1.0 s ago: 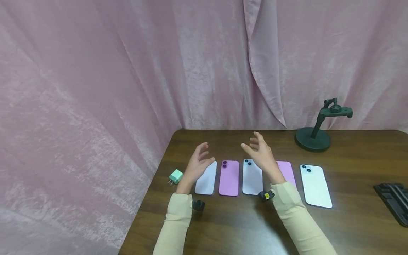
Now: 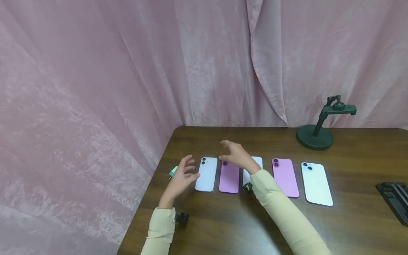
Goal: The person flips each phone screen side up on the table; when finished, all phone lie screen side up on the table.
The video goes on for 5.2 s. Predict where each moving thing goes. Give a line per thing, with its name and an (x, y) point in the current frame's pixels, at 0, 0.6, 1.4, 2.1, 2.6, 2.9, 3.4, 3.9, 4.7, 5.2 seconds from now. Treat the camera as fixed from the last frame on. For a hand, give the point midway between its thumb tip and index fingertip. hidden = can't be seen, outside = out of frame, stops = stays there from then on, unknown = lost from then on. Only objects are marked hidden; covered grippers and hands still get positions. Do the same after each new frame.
white smartphone: (207, 174) (207, 174) (207, 174) (207, 174) (207, 174) (206, 173) (208, 172) (210, 171) (213, 169) (210, 169)
left hand: (194, 164) (195, 172) (202, 178) (202, 178) (201, 177) (200, 177) (205, 176) (208, 173) (212, 173) (208, 172)
right hand: (218, 150) (208, 156) (206, 159) (204, 158) (204, 160) (206, 158) (209, 156) (211, 154) (211, 152) (208, 153)

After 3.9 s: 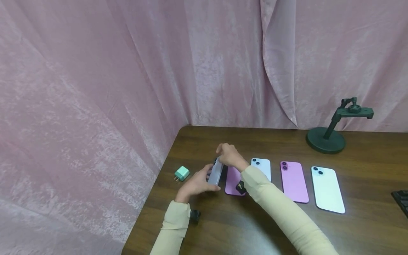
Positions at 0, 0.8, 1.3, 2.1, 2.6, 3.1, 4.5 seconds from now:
left hand: (214, 175) (218, 174) (214, 173) (207, 176) (206, 180) (206, 182) (213, 161)
right hand: (217, 155) (218, 153) (215, 154) (212, 160) (211, 162) (212, 163) (226, 145)

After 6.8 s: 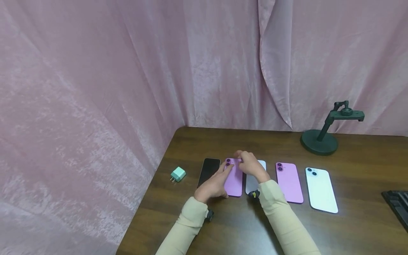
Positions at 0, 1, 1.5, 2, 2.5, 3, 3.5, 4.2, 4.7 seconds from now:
left hand: (229, 178) (228, 180) (230, 180) (235, 179) (237, 175) (235, 174) (230, 174) (225, 173) (226, 174)

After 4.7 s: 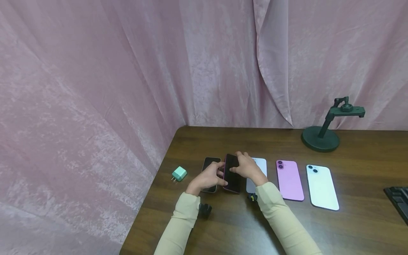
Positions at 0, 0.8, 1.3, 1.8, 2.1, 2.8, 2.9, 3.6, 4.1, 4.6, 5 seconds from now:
left hand: (226, 173) (222, 169) (225, 170) (227, 161) (234, 155) (250, 168) (252, 170) (257, 177) stops
right hand: (231, 161) (234, 163) (234, 164) (235, 152) (240, 148) (254, 155) (254, 157) (258, 160) (259, 160) (258, 157) (258, 155)

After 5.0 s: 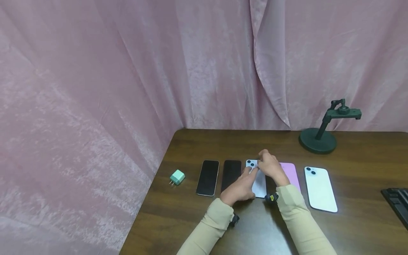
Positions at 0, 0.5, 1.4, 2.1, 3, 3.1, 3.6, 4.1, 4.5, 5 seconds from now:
left hand: (254, 181) (255, 181) (259, 180) (260, 175) (252, 174) (253, 175) (252, 177) (247, 173) stops
right hand: (257, 157) (260, 152) (263, 148) (260, 152) (250, 161) (250, 161) (251, 163) (252, 166) (252, 166) (254, 169)

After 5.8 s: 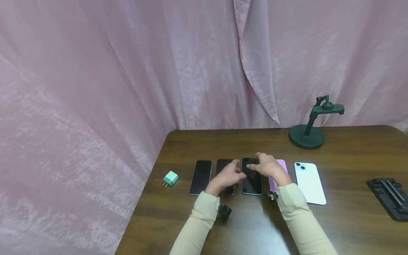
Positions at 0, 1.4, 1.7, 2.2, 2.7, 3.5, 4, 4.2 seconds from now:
left hand: (241, 167) (273, 172) (275, 177) (276, 181) stops
right hand: (250, 161) (276, 157) (276, 159) (275, 159) (274, 157) (279, 159) (279, 156) (280, 156)

